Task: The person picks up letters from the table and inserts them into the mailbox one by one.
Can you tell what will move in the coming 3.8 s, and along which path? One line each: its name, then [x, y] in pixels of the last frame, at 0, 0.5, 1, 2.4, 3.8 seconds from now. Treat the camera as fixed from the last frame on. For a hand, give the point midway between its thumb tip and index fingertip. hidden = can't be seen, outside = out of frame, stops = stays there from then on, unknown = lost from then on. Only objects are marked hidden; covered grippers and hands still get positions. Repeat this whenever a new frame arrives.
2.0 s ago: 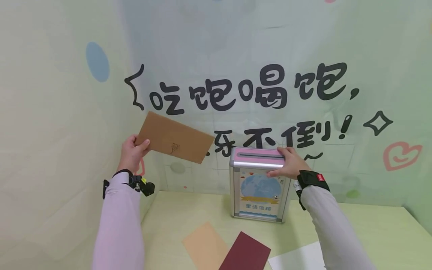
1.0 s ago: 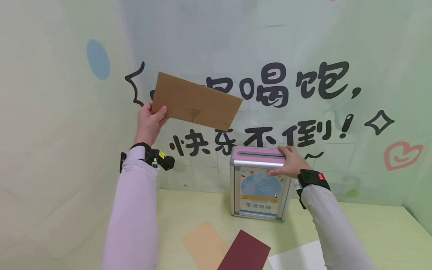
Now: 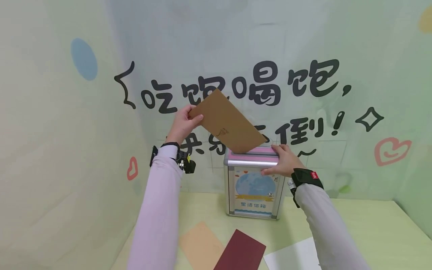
brown kraft envelope: [228, 123] [239, 127] [248, 138] hidden hidden
left hand: [200, 114] [215, 110] [228, 118] [230, 140] [237, 157]
right hand: [262, 157] [262, 158] [262, 157] [262, 157] [281, 161]

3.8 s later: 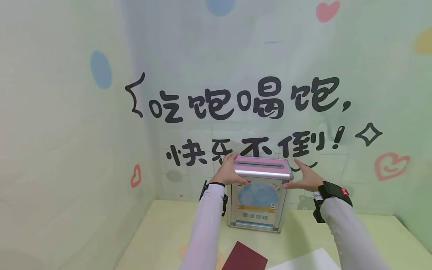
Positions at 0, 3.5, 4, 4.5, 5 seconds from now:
white envelope: [307, 263] hidden hidden [348, 161] [327, 147]

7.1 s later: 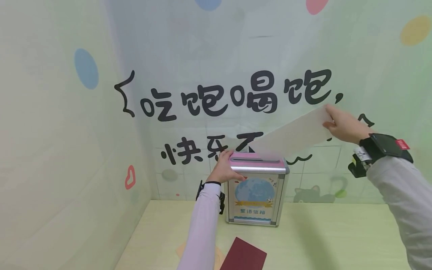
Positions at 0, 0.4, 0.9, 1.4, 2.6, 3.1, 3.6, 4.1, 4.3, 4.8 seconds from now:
white envelope: [294, 134] [292, 131] [280, 130] [271, 132] [262, 141] hidden hidden hidden hidden hidden
left hand: [235, 163] [236, 163] [236, 163] [235, 163] [236, 162] [236, 162] [236, 162] [235, 162] [232, 159] [204, 186]
right hand: [316, 121] [318, 119] [301, 105] [286, 103] [262, 112] unknown

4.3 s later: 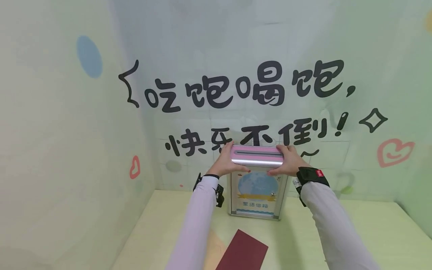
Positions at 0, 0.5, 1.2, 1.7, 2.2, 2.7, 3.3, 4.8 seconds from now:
light peach envelope: [214, 251] [214, 251] [214, 251] [206, 253] [206, 251] [201, 244] [197, 212] [187, 132]
left hand: [236, 153] [207, 179] [201, 220] [198, 226] [195, 224] [188, 211] [174, 189] [155, 139]

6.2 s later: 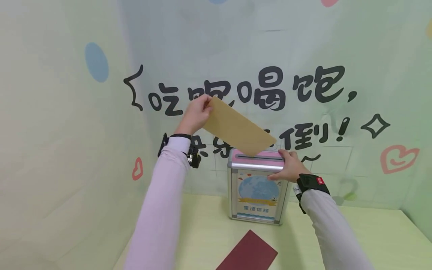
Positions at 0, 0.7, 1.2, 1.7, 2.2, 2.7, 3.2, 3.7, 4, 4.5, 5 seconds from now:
light peach envelope: [236, 127] [252, 137] [261, 146] hidden hidden hidden hidden hidden hidden hidden hidden
dark red envelope: [246, 256] [246, 256] [246, 256] [246, 256] [246, 256] [246, 256] [246, 256] [246, 256] [237, 262] [240, 259] [243, 260]
left hand: [210, 107] [243, 116] [262, 125] [249, 135] [242, 158] stops
right hand: [268, 162] [268, 162] [268, 162] [268, 162] [270, 161] [273, 162] [277, 210] [265, 234] [261, 239] [261, 241] [262, 243]

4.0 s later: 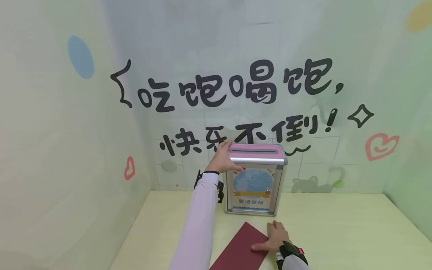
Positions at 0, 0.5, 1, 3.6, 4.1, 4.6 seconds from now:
dark red envelope: [240, 253] [243, 249] [244, 249] hidden hidden [338, 96]

